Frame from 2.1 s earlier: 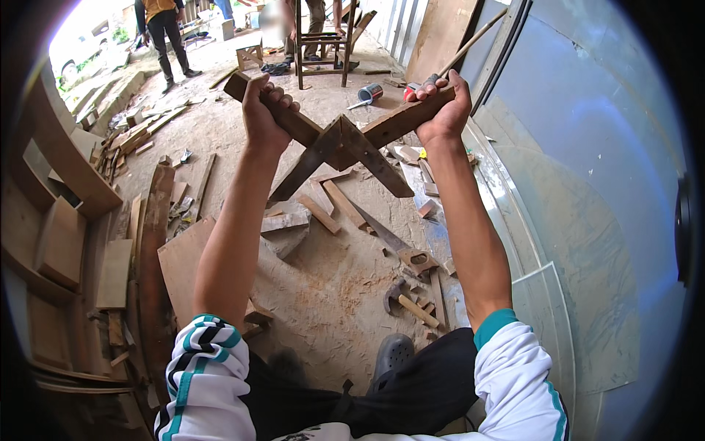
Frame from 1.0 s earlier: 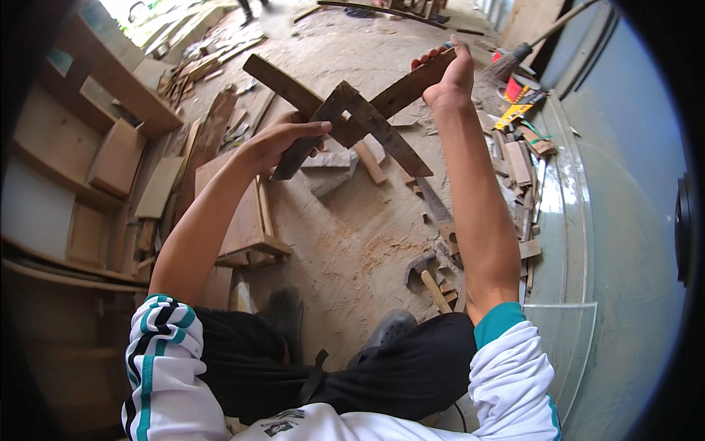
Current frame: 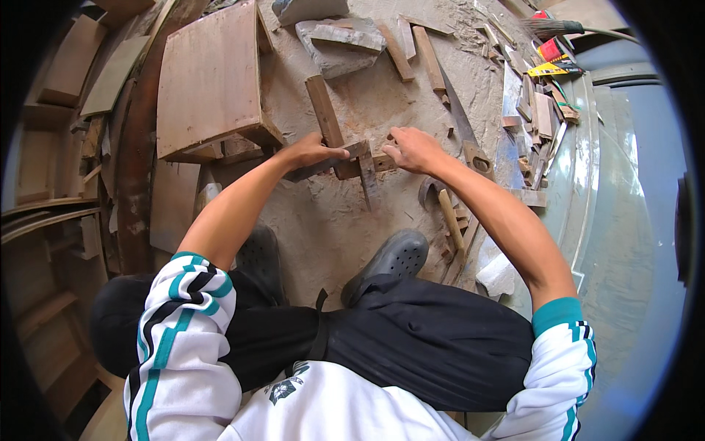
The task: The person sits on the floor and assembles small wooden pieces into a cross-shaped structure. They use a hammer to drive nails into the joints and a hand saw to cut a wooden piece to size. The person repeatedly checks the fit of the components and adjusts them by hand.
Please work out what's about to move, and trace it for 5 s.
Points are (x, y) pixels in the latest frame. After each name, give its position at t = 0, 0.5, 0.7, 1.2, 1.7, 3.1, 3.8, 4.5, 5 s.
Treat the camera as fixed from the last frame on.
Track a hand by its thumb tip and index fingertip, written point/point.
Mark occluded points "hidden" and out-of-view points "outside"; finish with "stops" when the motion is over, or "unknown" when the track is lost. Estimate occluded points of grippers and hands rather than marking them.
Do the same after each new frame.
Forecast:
left hand: (349, 153)/(339, 154) (337, 149)/(326, 134) (333, 151)/(328, 139) (325, 147)/(325, 144) (332, 162)/(334, 157) (334, 152)/(333, 148) (341, 156)/(339, 151) stops
right hand: (385, 147)/(395, 138) (402, 175)/(407, 176) (418, 212)/(424, 215) (414, 220)/(421, 215) (381, 169)/(381, 167) (346, 153)/(347, 148) (364, 160)/(358, 149) (439, 211)/(452, 202) (442, 204)/(452, 196)

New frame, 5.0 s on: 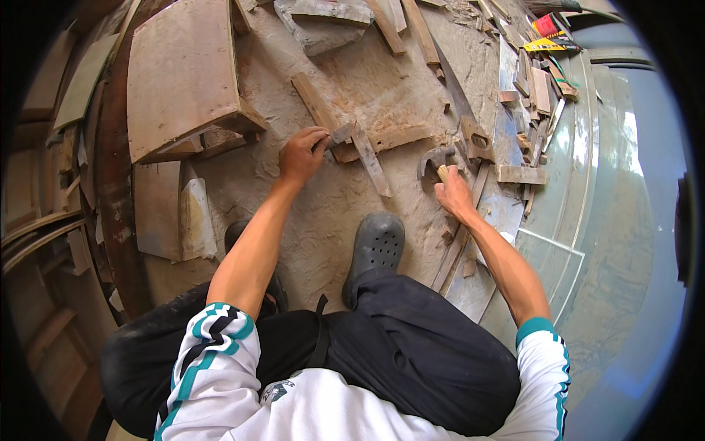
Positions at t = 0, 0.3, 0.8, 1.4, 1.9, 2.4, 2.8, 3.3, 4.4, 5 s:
cross-shaped wooden assembly: (349, 138) (343, 140) (335, 145) (333, 144) (330, 143) (328, 134) (324, 134) (325, 132) (326, 134) (342, 142)
claw hammer with wooden handle: (443, 172) (428, 162) (346, 141) (345, 150) (338, 142) (341, 146) (335, 143) (339, 144) (338, 137) (358, 139)
right hand: (437, 182)/(447, 173) (414, 163)/(424, 165) (340, 146)/(354, 149) (339, 155)/(351, 152) (338, 150)/(343, 146) (339, 152)/(347, 151) (335, 154)/(346, 149) (337, 153)/(350, 147) (336, 149)/(352, 143) (353, 141)/(367, 143)

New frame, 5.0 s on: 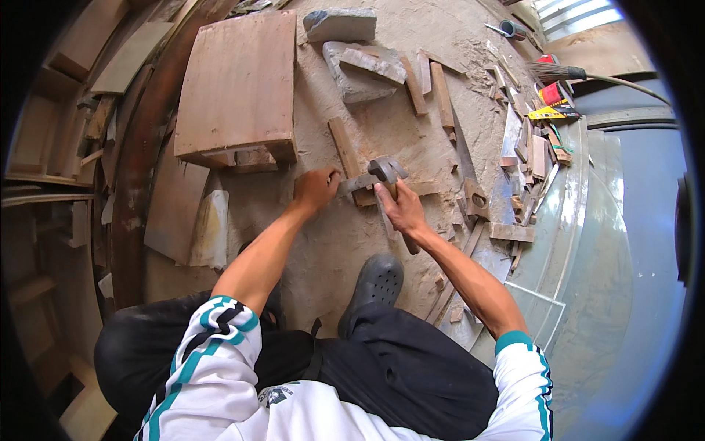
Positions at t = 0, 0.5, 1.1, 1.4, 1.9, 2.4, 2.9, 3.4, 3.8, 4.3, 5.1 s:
claw hammer with wooden handle: (389, 185) (383, 190) (385, 193) (386, 194) (388, 188) (374, 207) (372, 196) (376, 195) (377, 194) (379, 196) (374, 199)
left hand: (340, 176)/(337, 175) (348, 185)/(344, 179) (355, 190)/(353, 180) (356, 191)/(354, 181) (345, 199)/(337, 179) (345, 202)/(336, 187) (345, 203)/(337, 188) (353, 199)/(362, 179) (350, 195)/(361, 178) stops
right hand: (377, 186)/(387, 191) (370, 192)/(382, 195) (374, 196)/(387, 201) (375, 196)/(387, 201) (376, 190)/(387, 195) (364, 203)/(369, 213) (359, 196)/(369, 196) (361, 195)/(372, 200) (363, 196)/(373, 199) (365, 195)/(373, 201) (359, 195)/(372, 189)

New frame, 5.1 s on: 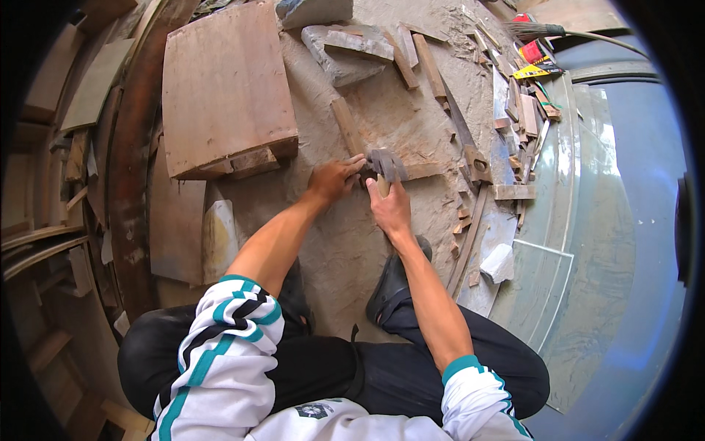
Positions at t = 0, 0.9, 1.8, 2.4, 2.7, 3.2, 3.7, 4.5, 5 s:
claw hammer with wooden handle: (383, 182) (394, 184) (391, 189) (380, 169) (377, 169) (392, 189) (381, 190) (380, 191) (375, 193)
left hand: (354, 178)/(364, 161) (353, 174)/(348, 160) (346, 170)/(337, 185) (349, 169)/(342, 184) stops
right hand: (369, 180)/(379, 171) (379, 185)/(389, 185) (369, 186)/(380, 169) (371, 180)/(382, 173) (371, 177)/(381, 170) (374, 182)/(381, 168) (369, 194)/(375, 192) stops

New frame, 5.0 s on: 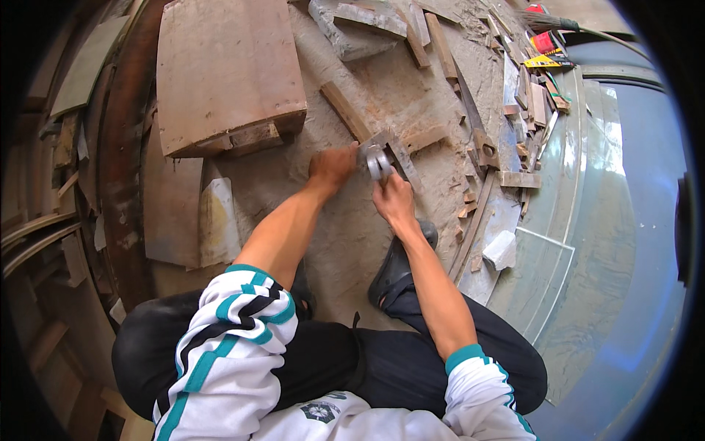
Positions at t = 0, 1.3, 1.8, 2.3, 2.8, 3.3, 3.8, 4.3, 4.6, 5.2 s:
claw hammer with wooden handle: (381, 173) (399, 151) (403, 137) (409, 129) (411, 148) (414, 164) (389, 166) (395, 161) (388, 172) (405, 190)
left hand: (355, 146)/(347, 162) (369, 158)/(370, 142) (364, 161)/(355, 141) (360, 161)/(355, 142) stops
right hand: (377, 175)/(384, 171) (384, 157)/(393, 163) (391, 149)/(400, 151) (393, 140)/(402, 143) (393, 147)/(401, 132) (394, 157)/(401, 147) (382, 161)/(386, 159) (384, 164)/(390, 159) (376, 174)/(383, 167) (410, 186)/(413, 180)

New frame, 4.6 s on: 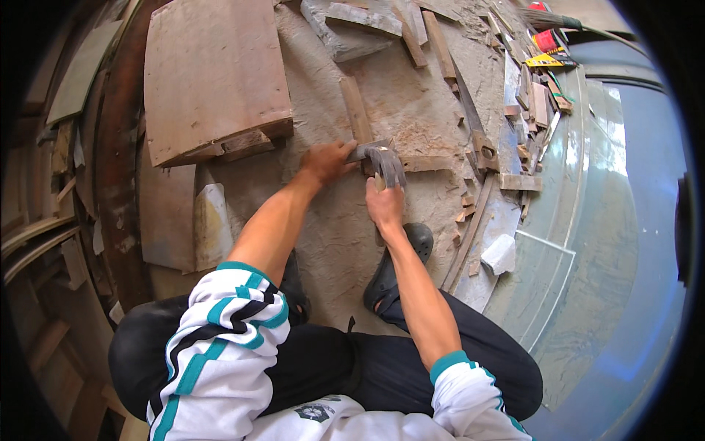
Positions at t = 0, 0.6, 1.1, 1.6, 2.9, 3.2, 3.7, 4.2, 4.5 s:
claw hammer with wooden handle: (384, 176) (402, 195) (403, 173) (410, 159) (394, 169) (392, 168) (390, 164) (389, 171) (387, 172)
right hand: (373, 178)/(380, 172) (407, 191)/(410, 185) (407, 173)/(410, 166) (406, 158)/(412, 151) (380, 169)/(389, 179) (375, 169)/(385, 179) (381, 170)/(386, 167) (378, 178)/(381, 180) (375, 173)/(379, 186)

